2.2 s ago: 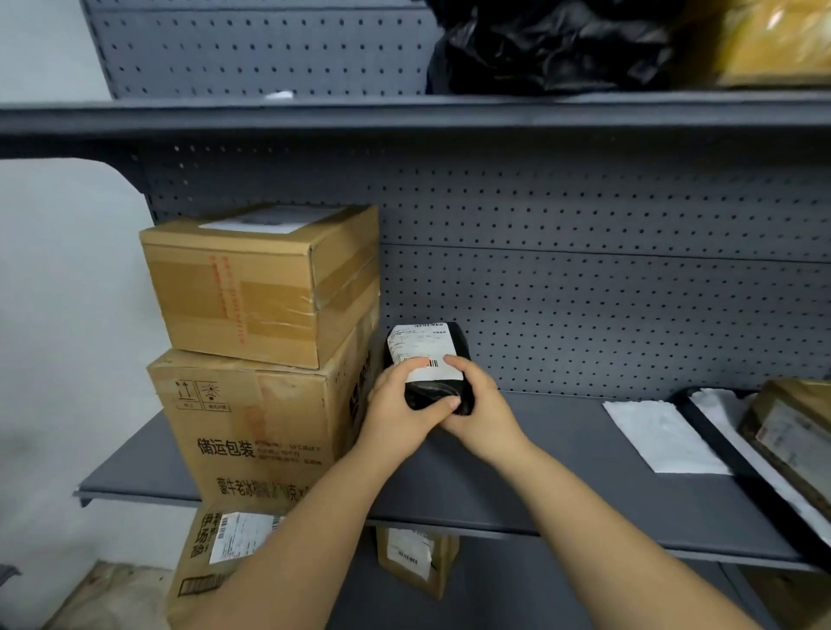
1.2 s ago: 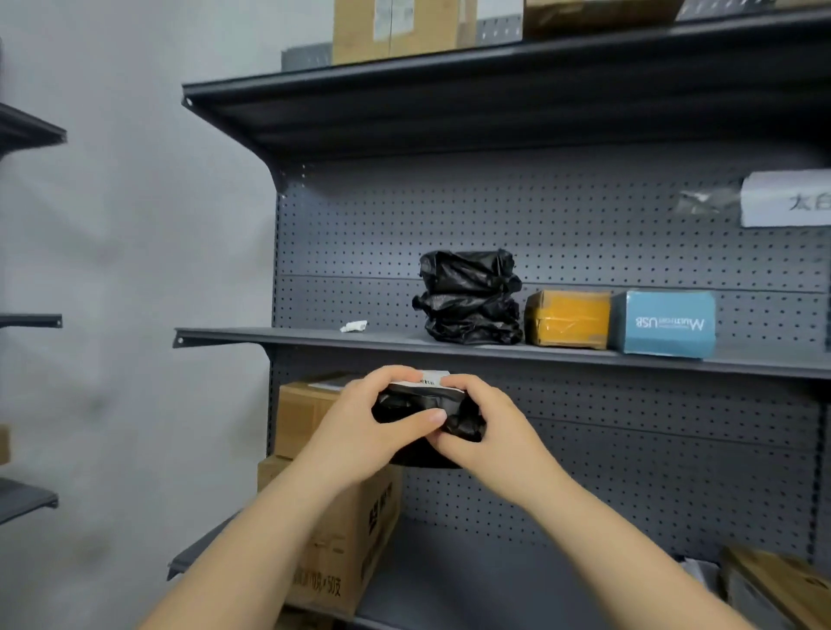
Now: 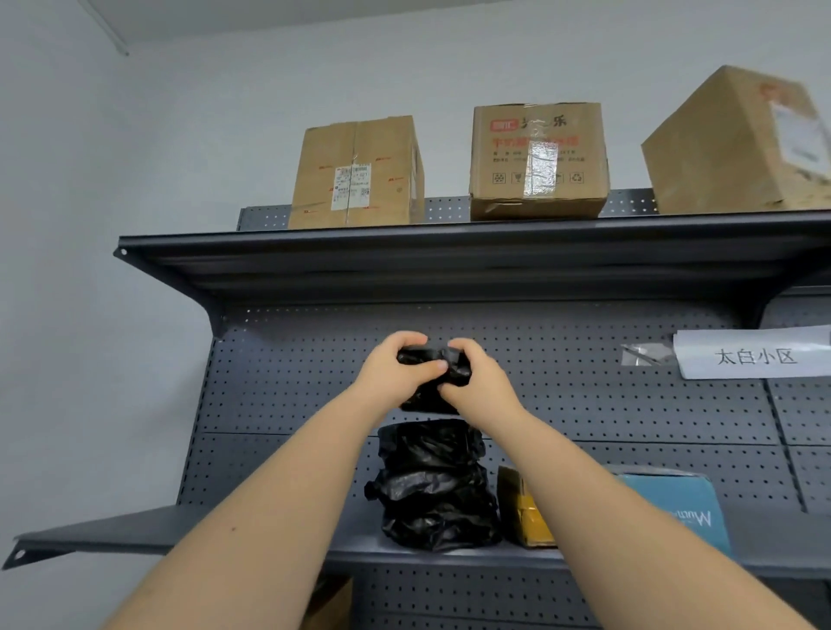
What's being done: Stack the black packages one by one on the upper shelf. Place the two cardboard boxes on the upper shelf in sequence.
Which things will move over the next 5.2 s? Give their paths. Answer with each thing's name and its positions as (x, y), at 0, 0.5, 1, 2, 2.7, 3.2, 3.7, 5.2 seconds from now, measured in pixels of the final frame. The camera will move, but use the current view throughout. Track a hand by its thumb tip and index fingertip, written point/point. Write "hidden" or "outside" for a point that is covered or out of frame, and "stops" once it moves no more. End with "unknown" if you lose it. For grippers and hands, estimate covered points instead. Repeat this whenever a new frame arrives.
black plastic package with white label: (432, 374) (430, 398) (429, 390) stops
small cardboard box with red-lettered tape: (331, 605) (331, 605) (331, 605) outside outside outside (136, 539) (286, 484)
left hand: (445, 357)/(430, 334) (436, 385)/(424, 365) (414, 474)/(405, 405) outside/(188, 596) outside outside (57, 503)/(63, 409) (187, 533)/(185, 451)
right hand: (443, 382)/(446, 344) (435, 412)/(447, 363) (440, 465)/(462, 395) outside/(288, 604) outside outside/(167, 611) (130, 550)/(256, 401) (231, 538)/(279, 466)

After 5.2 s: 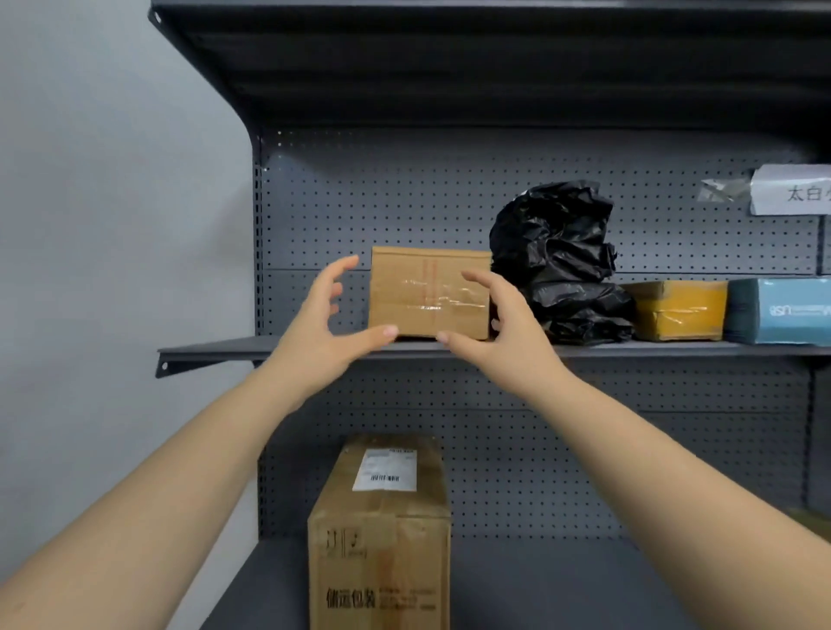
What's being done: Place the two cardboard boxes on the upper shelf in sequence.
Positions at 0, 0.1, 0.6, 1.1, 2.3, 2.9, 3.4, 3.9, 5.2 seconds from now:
tall printed cardboard box with shipping label: (380, 546) (380, 546) (380, 546) (377, 568) outside outside (275, 295) (204, 148) (268, 264)
left hand: (398, 325)/(357, 256) (398, 381)/(363, 299) (365, 551)/(336, 465) (367, 559)/(342, 482) (357, 606)/(318, 526) (296, 437)/(217, 310) (192, 35)/outside outside (238, 176)/(216, 148)
right hand: (438, 330)/(462, 269) (438, 370)/(460, 301) (423, 565)/(437, 474) (404, 565)/(428, 490) (455, 618)/(471, 490) (510, 481)/(521, 294) (382, 92)/(442, 8) outside (295, 187)/(328, 150)

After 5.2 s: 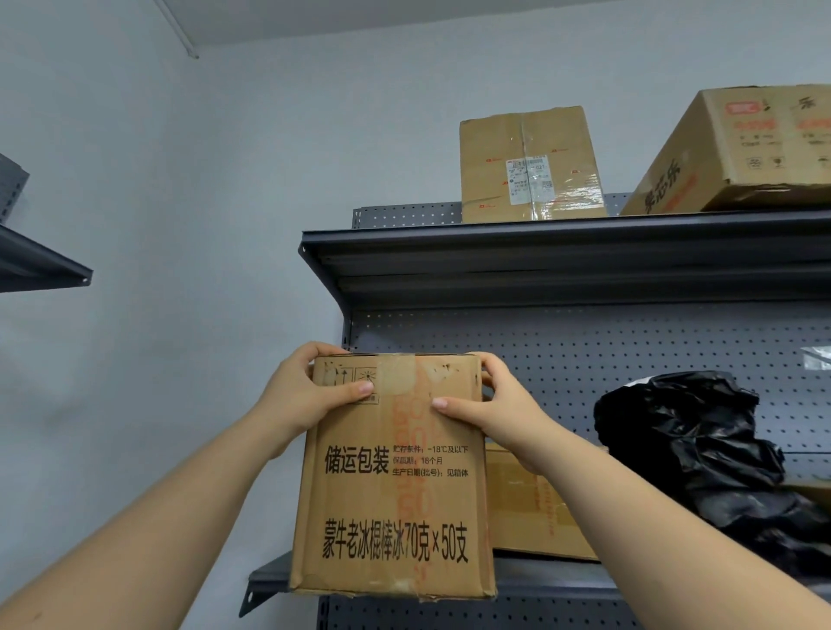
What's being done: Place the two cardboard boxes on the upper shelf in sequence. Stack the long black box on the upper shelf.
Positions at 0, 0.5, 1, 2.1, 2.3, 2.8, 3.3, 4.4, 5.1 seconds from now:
tall printed cardboard box with shipping label: (395, 475) (412, 473) (419, 476) hidden hidden hidden hidden hidden hidden
left hand: (374, 383)/(350, 355) (386, 391)/(360, 358) (423, 401)/(388, 339) outside outside outside outside outside outside
right hand: (432, 396)/(456, 354) (444, 404)/(473, 360) (495, 438)/(520, 355) unknown

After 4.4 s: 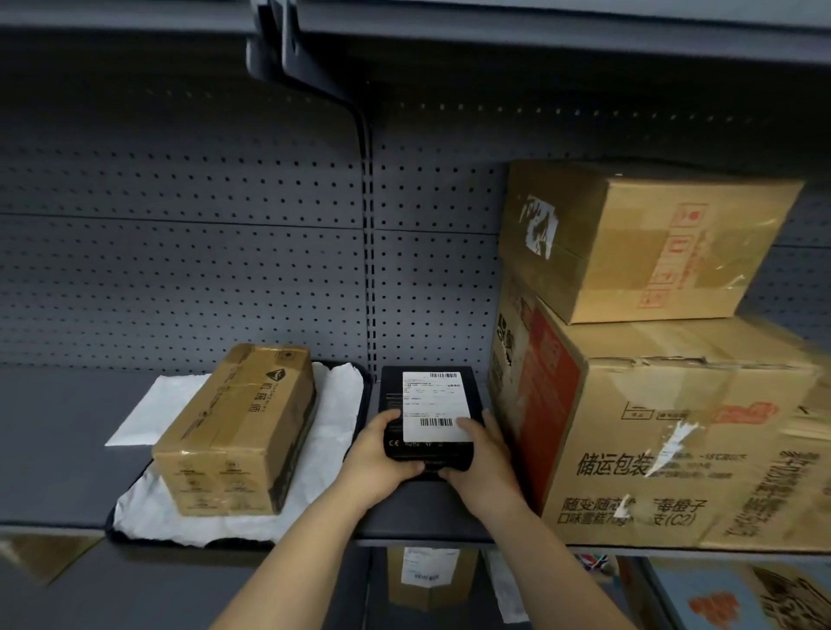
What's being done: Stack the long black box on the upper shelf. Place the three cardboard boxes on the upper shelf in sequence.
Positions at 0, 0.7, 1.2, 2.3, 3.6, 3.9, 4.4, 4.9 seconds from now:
long black box with white label: (430, 416) (404, 342) (132, 432) outside outside stops
left hand: (423, 469)/(400, 415) (373, 400)/(358, 340) unknown
right hand: (441, 466)/(457, 414) (412, 414)/(430, 350) unknown

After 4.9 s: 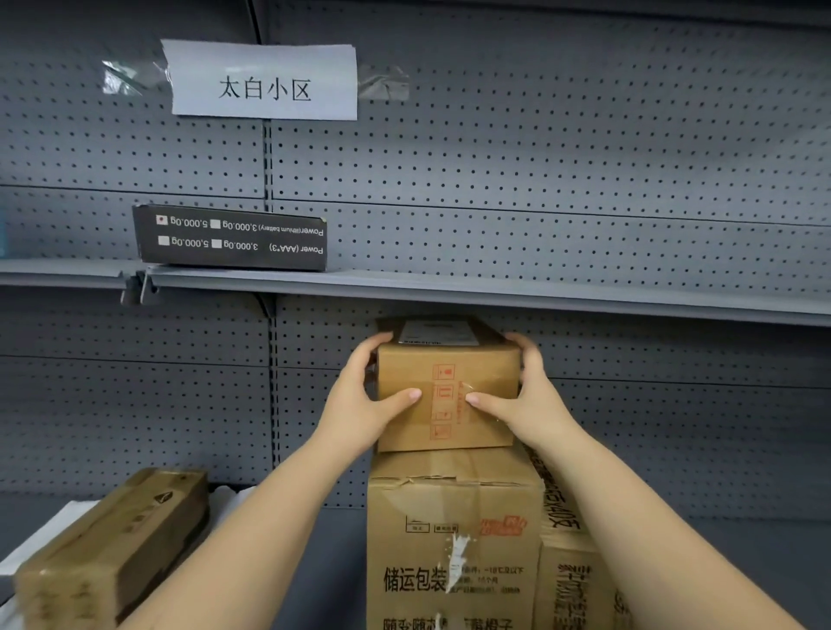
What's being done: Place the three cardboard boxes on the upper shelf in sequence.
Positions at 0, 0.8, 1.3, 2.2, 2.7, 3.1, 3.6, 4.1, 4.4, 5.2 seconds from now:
small cardboard box with red handling symbols: (447, 388) (412, 487) (408, 197) (402, 206) (412, 202) stops
tall cardboard box with red panel and torn label: (453, 546) (453, 546) (453, 546) (453, 546) (453, 546) (453, 546) (450, 542) (456, 578) outside hidden
left hand: (420, 390)/(396, 334) (260, 485)/(209, 287) (251, 82)/outside (354, 173)/(293, 93) (359, 346)/(286, 208) (423, 527)/(384, 424) (433, 521)/(402, 453) (440, 557)/(401, 484) outside/(379, 536) unknown
right hand: (465, 398)/(501, 332) (441, 566)/(601, 305) (459, 115)/outside (428, 210)/(519, 109) (443, 383)/(518, 257) (492, 515)/(536, 415) (485, 536)/(509, 454) (502, 569)/(524, 472) outside/(586, 518) unknown

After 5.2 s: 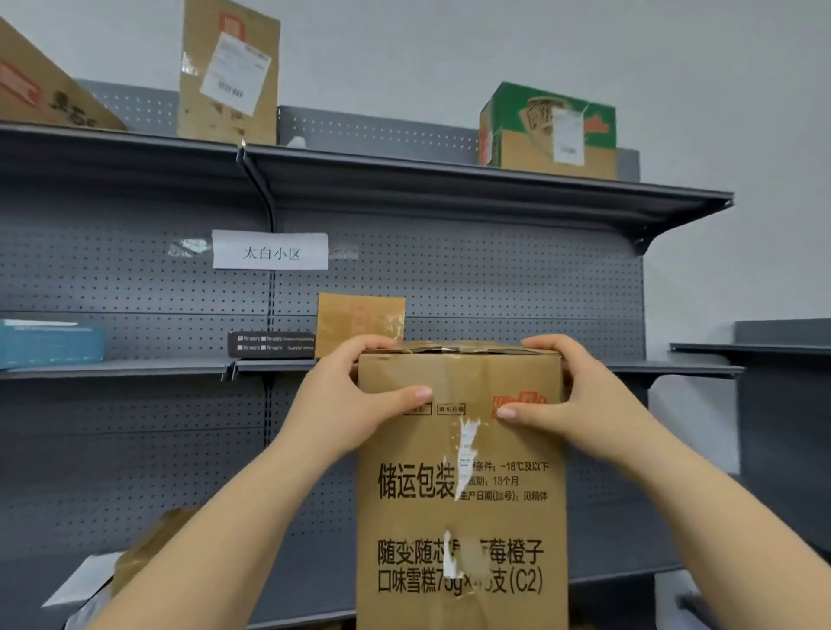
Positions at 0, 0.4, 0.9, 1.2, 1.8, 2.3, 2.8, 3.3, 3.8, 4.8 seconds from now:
tall cardboard box with red panel and torn label: (462, 491) (503, 338) (490, 293) (471, 305) (447, 308) (447, 301) stops
long cardboard box with sideways black print: (489, 510) (489, 510) (489, 510) (489, 510) (489, 510) (489, 510) (489, 510) (487, 502) (539, 493) (605, 325)
left hand: (433, 391)/(401, 340) (475, 233)/(436, 191) (478, 224)/(450, 192) (463, 244)/(440, 219) (438, 253)/(419, 230) (466, 349)/(447, 287) (479, 496)/(458, 442) (488, 507)/(460, 477) (531, 483)/(499, 448) (594, 282)/(556, 260)
right hand: (495, 411)/(517, 341) (544, 257)/(566, 197) (518, 240)/(539, 197) (497, 258)/(512, 227) (471, 262)/(490, 236) (472, 357)/(487, 304) (492, 495)/(497, 446) (507, 515)/(509, 475) (561, 489)/(557, 447) (633, 289)/(639, 257)

